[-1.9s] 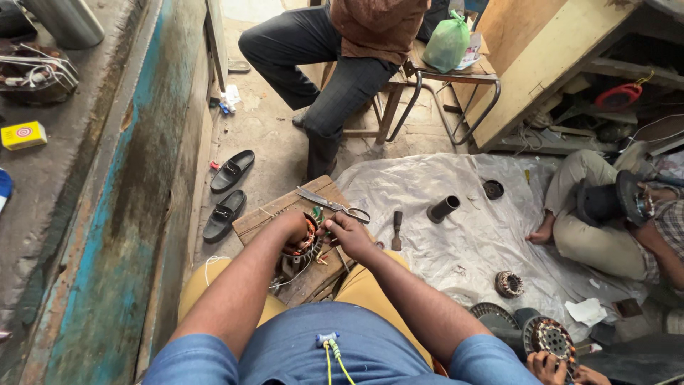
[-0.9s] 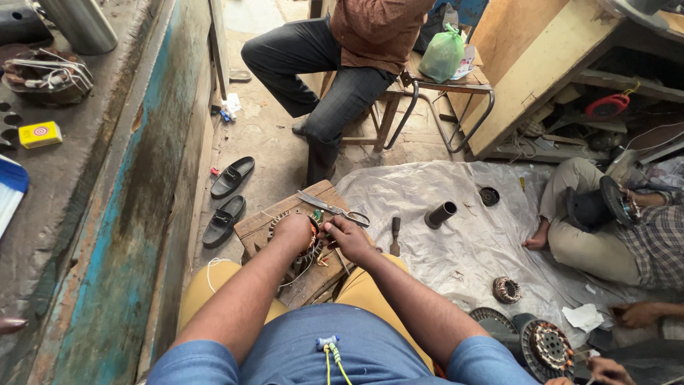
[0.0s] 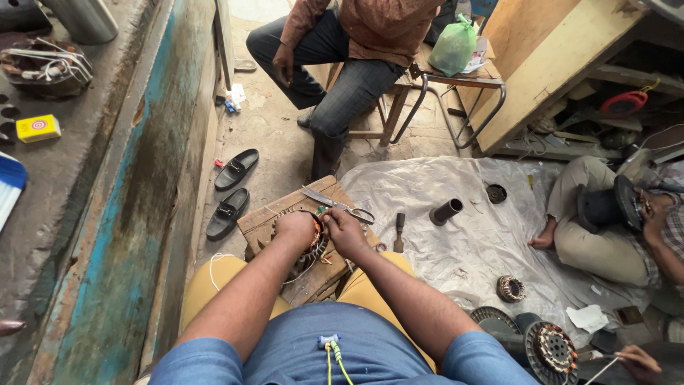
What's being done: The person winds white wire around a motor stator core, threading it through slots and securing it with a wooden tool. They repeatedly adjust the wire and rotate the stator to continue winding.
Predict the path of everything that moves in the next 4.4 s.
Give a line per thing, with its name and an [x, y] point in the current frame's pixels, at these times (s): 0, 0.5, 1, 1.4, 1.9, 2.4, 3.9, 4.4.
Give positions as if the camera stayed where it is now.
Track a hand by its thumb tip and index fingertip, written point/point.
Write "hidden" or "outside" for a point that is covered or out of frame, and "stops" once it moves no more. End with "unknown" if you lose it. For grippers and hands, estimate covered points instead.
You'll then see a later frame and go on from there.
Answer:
left hand: [308, 237]/[306, 232] [306, 233]/[306, 231] [308, 235]/[306, 234] [309, 235]/[307, 235] [308, 234]/[306, 234] [309, 235]/[308, 235] [294, 217]/[289, 212] [295, 232]/[297, 222]
right hand: [326, 218]/[322, 220] [326, 215]/[324, 213] [326, 210]/[324, 212] [320, 210]/[318, 212] [317, 215]/[314, 212] [321, 207]/[319, 206] [330, 197]/[325, 201] [337, 193]/[331, 197]

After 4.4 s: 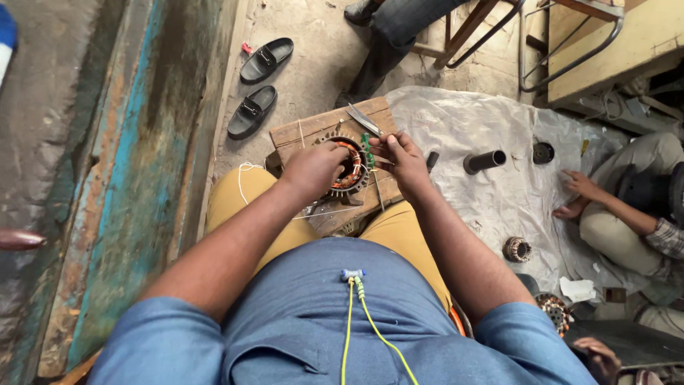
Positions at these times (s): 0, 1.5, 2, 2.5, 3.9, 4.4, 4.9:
motor stator with copper windings: [342, 167] [345, 170] [347, 168] [345, 168] [331, 177] [325, 174] [325, 174]
thin white binding wire: [315, 215] [315, 225] [317, 223] [315, 222] [290, 238] [307, 236] [310, 232]
left hand: [337, 170]/[341, 160] [333, 174]/[332, 172] [332, 171]/[332, 170] [334, 176]/[334, 173] [326, 173]/[306, 136] [309, 201]/[291, 171] [270, 151]/[239, 133]
right hand: [393, 139]/[383, 141] [393, 136]/[384, 138] [391, 126]/[383, 130] [390, 124]/[382, 128] [357, 194]/[365, 181] [380, 183]/[381, 175] [427, 184]/[421, 173]

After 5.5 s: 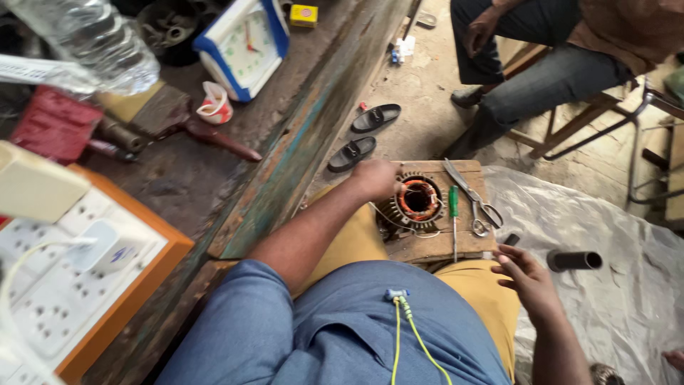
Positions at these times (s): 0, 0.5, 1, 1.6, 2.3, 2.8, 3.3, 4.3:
motor stator with copper windings: [417, 200] [417, 200] [421, 204] [424, 205] [425, 212] [431, 212] [430, 211] [421, 206]
thin white binding wire: [390, 219] [434, 222] [467, 233] [467, 233] [467, 233] [501, 240] [484, 227] [440, 196]
left hand: [404, 190]/[399, 173] [401, 190]/[400, 181] [405, 208]/[412, 194] [428, 229]/[413, 201] [405, 238]/[421, 207] [412, 248]/[422, 207] [418, 243]/[424, 205] [419, 244]/[414, 207]
right hand: [504, 258]/[500, 248] [484, 265]/[478, 255] [482, 284]/[476, 274] [441, 216]/[449, 201] [419, 217]/[437, 218] [429, 198]/[434, 178] [430, 196]/[433, 192] [443, 202]/[437, 194]

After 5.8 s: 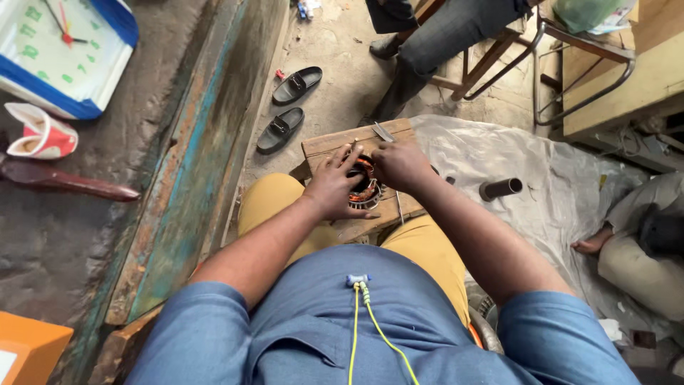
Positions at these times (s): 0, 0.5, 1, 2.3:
thin white binding wire: [374, 182] [380, 163] [447, 151] [360, 169]
left hand: [364, 220]/[356, 179] [365, 221]/[358, 179] [367, 217]/[360, 175] [353, 193]/[321, 176]
right hand: [374, 168]/[380, 166] [393, 158]/[399, 157] [519, 118]/[533, 124] [366, 182]/[379, 157]

